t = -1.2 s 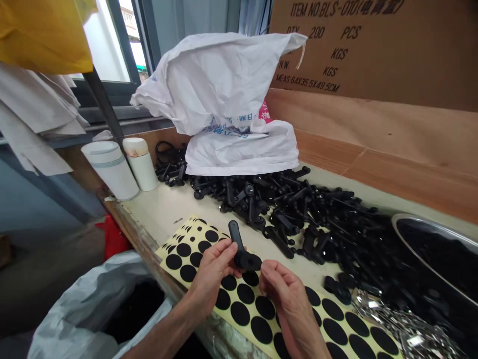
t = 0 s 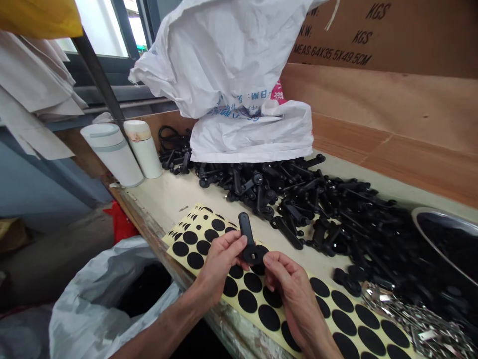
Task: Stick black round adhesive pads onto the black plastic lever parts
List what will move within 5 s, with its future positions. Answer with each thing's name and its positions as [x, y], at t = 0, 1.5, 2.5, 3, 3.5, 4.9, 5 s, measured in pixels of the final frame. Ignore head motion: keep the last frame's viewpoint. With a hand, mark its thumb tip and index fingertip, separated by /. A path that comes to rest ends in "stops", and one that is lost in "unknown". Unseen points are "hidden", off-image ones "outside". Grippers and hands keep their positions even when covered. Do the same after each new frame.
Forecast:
left hand: [250, 236]/[257, 240] [250, 239]/[255, 240] [250, 240]/[256, 241] [250, 240]/[256, 239] [255, 250]/[255, 237] [255, 255]/[263, 237] [253, 255]/[260, 236]
right hand: [265, 254]/[265, 268] [267, 252]/[265, 266] [264, 253]/[262, 264] [264, 252]/[263, 265] [264, 251]/[262, 262] [265, 251]/[259, 249] [261, 256]/[256, 249]

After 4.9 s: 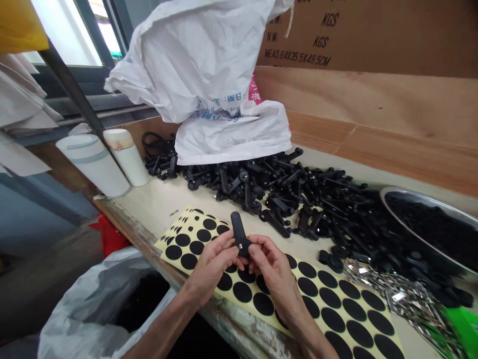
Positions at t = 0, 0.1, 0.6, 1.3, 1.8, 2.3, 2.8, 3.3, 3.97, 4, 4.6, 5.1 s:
black plastic lever: [240, 234] [239, 233] [228, 239] [189, 260] hidden hidden hidden hidden hidden hidden hidden hidden
black plastic lever: hidden hidden hidden hidden hidden hidden hidden hidden hidden hidden [295, 236] [266, 240]
black round adhesive pad: [246, 249] [244, 249] [230, 255] hidden hidden hidden hidden hidden hidden hidden hidden hidden
black round adhesive pad: hidden hidden hidden hidden [204, 237] [204, 237] [201, 237] [206, 238] [258, 249] [261, 248] [275, 252] [288, 256]
left hand: [243, 247]/[250, 230] [241, 247]/[247, 229] [234, 261]/[238, 239] [180, 286]/[186, 252] [186, 246]/[196, 236] [194, 246]/[202, 239] [194, 246]/[200, 242] [197, 240]/[199, 236] [253, 242]/[255, 251] [256, 242]/[259, 251] [285, 230]/[292, 236] [266, 238]/[269, 242]
right hand: [253, 242]/[248, 241] [249, 247]/[245, 241] [240, 251]/[235, 250] [228, 258]/[221, 264] [212, 232]/[210, 233] [208, 236]/[208, 240] [204, 240]/[203, 245] [210, 235]/[211, 243] [271, 250]/[269, 261] [275, 251]/[273, 262] [314, 256]/[331, 234] [304, 260]/[301, 272]

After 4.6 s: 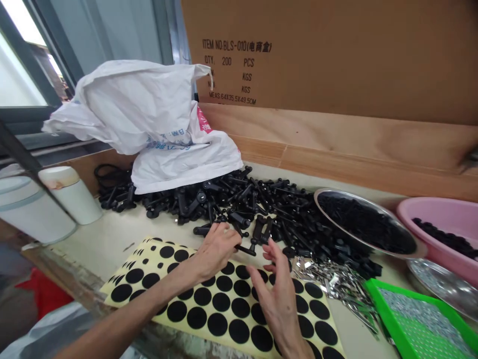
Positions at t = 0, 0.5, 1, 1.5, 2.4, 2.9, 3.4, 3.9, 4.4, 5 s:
black plastic lever: [243, 248] [215, 258] [217, 262] [217, 261] [216, 262] stops
black round adhesive pad: [225, 268] [236, 269] [224, 276] [224, 278] stops
left hand: [235, 245]/[241, 249] [214, 256]/[219, 259] [218, 258]/[221, 261] [219, 259]/[221, 262] [221, 266]/[220, 262] [222, 268]/[219, 263] [217, 267]/[218, 263] [216, 269]/[224, 261] [216, 270]/[217, 259] [220, 274]/[218, 262]
right hand: [256, 264]/[269, 241] [244, 270]/[245, 282] [231, 274]/[231, 288] [231, 273]/[232, 288] [237, 275]/[231, 285] [236, 283]/[234, 282] [244, 273]/[236, 271] [230, 271]/[224, 269] [230, 275]/[228, 275] [231, 276]/[232, 285]

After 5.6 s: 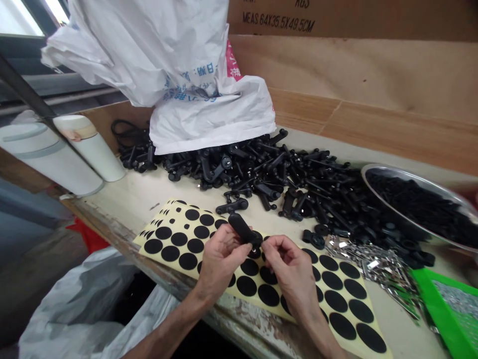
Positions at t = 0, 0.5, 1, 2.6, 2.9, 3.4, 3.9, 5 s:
black round adhesive pad: [254, 250] [254, 250] [249, 242] hidden hidden hidden hidden hidden
black round adhesive pad: hidden hidden hidden hidden hidden [177, 242] [174, 244] [252, 240]
left hand: [252, 244]/[249, 229] [253, 246]/[250, 230] [245, 234]/[247, 226] [101, 268]/[105, 249] [168, 249]/[178, 239] [172, 261]/[177, 243] [170, 270]/[169, 244] [231, 224]/[235, 219]
right hand: [263, 241]/[264, 251] [263, 241]/[265, 250] [273, 240]/[267, 232] [256, 245]/[245, 237] [193, 234]/[190, 236] [186, 240]/[184, 240] [179, 249]/[179, 255] [265, 244]/[267, 254]

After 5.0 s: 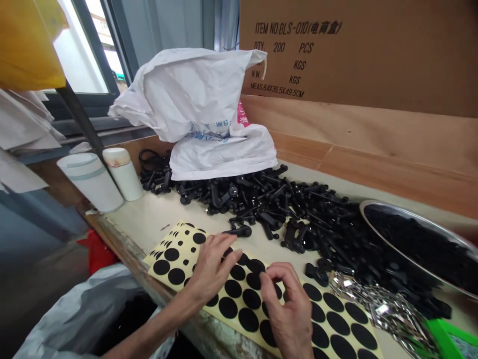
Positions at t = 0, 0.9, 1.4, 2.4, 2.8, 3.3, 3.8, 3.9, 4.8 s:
black plastic lever: [237, 232] [243, 259] [230, 253] [230, 253] [229, 254] [229, 253] [228, 253] [229, 253] [226, 261]
black round adhesive pad: [256, 266] [244, 267] [237, 267] [237, 268] [236, 269] [236, 269] [235, 270] [235, 270] [239, 273]
left hand: [237, 250]/[241, 245] [243, 270]/[249, 266] [232, 252]/[232, 256] [232, 251]/[231, 255] [231, 251]/[231, 255] [231, 252]/[231, 255] [231, 253]/[231, 255] [231, 253]/[232, 254] [236, 268]/[231, 257]
right hand: [268, 271]/[269, 281] [257, 265]/[256, 245] [249, 269]/[251, 285] [246, 267]/[247, 282] [245, 267]/[246, 282] [244, 267]/[245, 282] [244, 269]/[245, 282] [244, 268]/[245, 281] [258, 289]/[247, 268]

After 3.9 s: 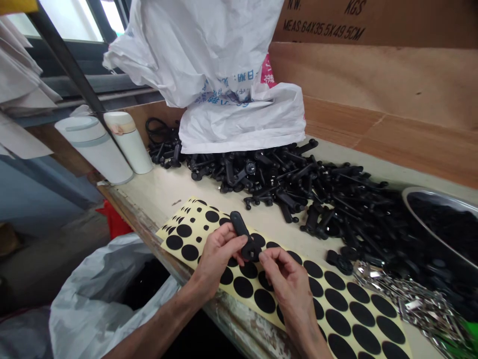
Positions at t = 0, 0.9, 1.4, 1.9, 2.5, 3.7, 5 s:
black plastic lever: [242, 233] [241, 242] [238, 237] [225, 241] hidden hidden hidden
black round adhesive pad: [251, 252] [255, 255] [250, 256] [234, 260] hidden hidden hidden
black round adhesive pad: hidden hidden hidden hidden [181, 232] [172, 238] [322, 249]
left hand: [248, 235]/[248, 236] [253, 252]/[248, 239] [245, 241]/[247, 235] [238, 243]/[235, 237] [155, 248]/[165, 239] [170, 242]/[175, 231] [257, 208]/[257, 203]
right hand: [262, 252]/[262, 264] [276, 272]/[263, 250] [273, 272]/[260, 245] [262, 276]/[243, 248] [200, 236]/[195, 237] [183, 241]/[184, 246] [334, 261]/[332, 267]

